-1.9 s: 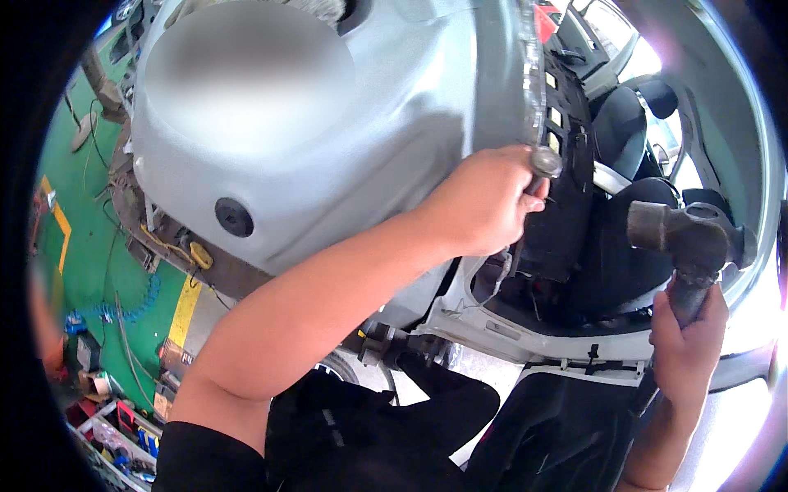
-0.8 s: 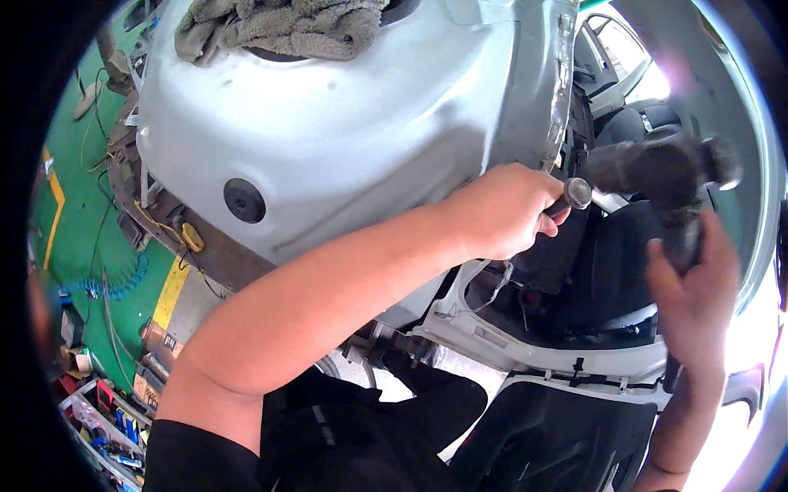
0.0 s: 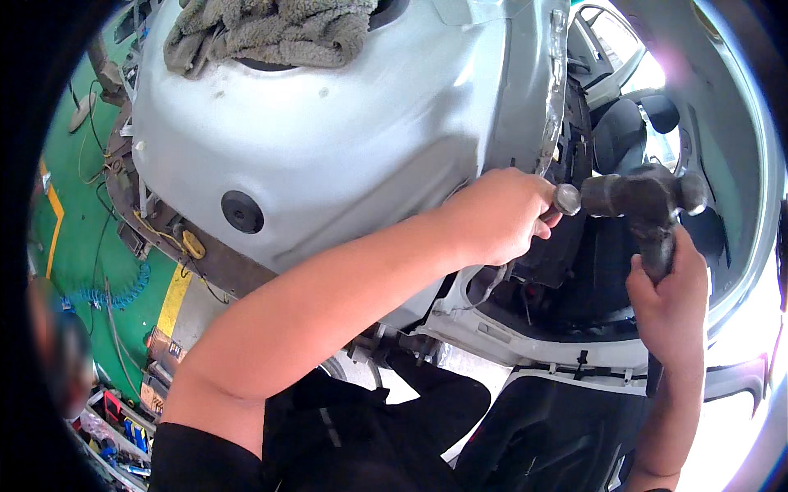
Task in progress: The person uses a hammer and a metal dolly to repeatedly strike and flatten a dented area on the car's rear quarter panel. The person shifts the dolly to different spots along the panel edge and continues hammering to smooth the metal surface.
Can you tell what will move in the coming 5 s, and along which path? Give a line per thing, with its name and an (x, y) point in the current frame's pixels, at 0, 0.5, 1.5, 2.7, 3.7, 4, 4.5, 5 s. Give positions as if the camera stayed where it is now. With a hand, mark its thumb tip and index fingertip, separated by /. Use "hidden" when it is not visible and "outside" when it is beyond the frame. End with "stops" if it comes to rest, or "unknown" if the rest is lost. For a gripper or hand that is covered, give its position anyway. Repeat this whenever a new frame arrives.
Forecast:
ball-peen hammer: (653, 225) (692, 221) (718, 216) (646, 236) (426, 433) (431, 429) (447, 424) (663, 319)
steel chisel with round head: (558, 207) (562, 195) (559, 213) (549, 221) (515, 206) (506, 217) (521, 216) (534, 192)
left hand: (538, 225)/(539, 222) (538, 223)/(541, 221) (529, 228)/(534, 233) (526, 235)/(523, 234) (533, 228)/(533, 224) (518, 232)/(522, 225) (520, 229)/(525, 226) (529, 218)/(530, 217)
right hand: (646, 261)/(659, 245) (670, 252)/(682, 239) (680, 248)/(695, 231) (629, 272)/(641, 258) (412, 444)/(421, 442) (416, 440)/(425, 438) (431, 439)/(441, 437) (621, 348)/(642, 325)

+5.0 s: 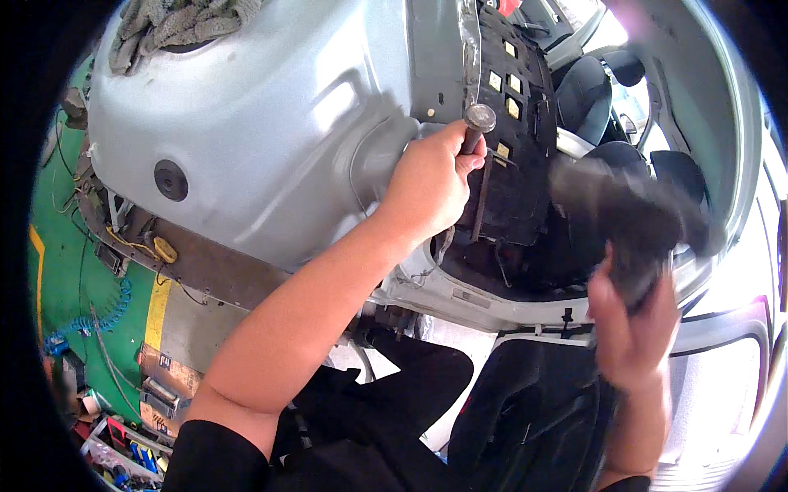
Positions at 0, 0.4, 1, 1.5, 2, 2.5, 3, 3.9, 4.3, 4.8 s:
ball-peen hammer: (640, 246) (582, 109) (607, 117) (467, 384) (465, 379) (463, 374) (698, 190) (665, 224) (517, 366) (397, 422)
steel chisel with round head: (474, 130) (483, 136) (468, 138) (431, 158) (444, 172) (496, 155) (512, 158) (512, 169) (513, 131) (434, 228)
left hand: (473, 159)/(473, 157) (480, 162)/(478, 158) (470, 163)/(469, 162) (455, 170)/(458, 172) (470, 185)/(467, 176) (490, 181)/(488, 171) (500, 179)/(497, 172) (489, 189)/(491, 183) (538, 172)/(520, 168) (451, 235)/(427, 252)
right hand: (595, 284)/(616, 257) (563, 152)/(588, 132) (586, 163)/(607, 148) (447, 398)/(459, 391) (399, 434)/(408, 427) (445, 391)/(452, 389) (672, 195)/(672, 190) (632, 245)/(641, 239) (497, 377)/(504, 371) (387, 423)/(393, 423)

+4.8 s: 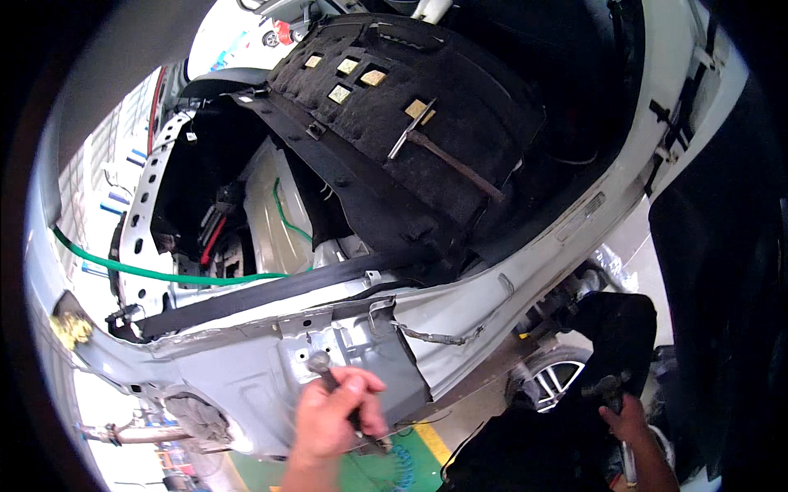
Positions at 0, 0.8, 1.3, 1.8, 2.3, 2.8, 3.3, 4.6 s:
ball-peen hammer: (614, 400) (608, 388) (615, 384) (629, 363) (626, 365) (630, 359) (627, 360) (229, 404)
steel chisel with round head: (341, 394) (432, 375) (479, 324) (452, 372) (311, 364) (355, 333) (334, 341) (339, 318)
thin crumpled sheet-metal strip: (431, 336) (456, 345) (507, 316) (408, 321) stops
left hand: (358, 379)/(376, 388) (416, 331)/(421, 333) (495, 302)/(500, 308) (457, 364)/(462, 358) (320, 361)/(301, 351) (358, 329)/(343, 327) (338, 338)/(327, 333) (347, 323)/(345, 316)
right hand: (602, 412)/(613, 402) (599, 405)/(605, 399) (607, 400)/(613, 398) (620, 379)/(628, 379) (619, 379)/(628, 383) (624, 377)/(634, 378) (618, 377)/(631, 377) (275, 428)/(255, 413)

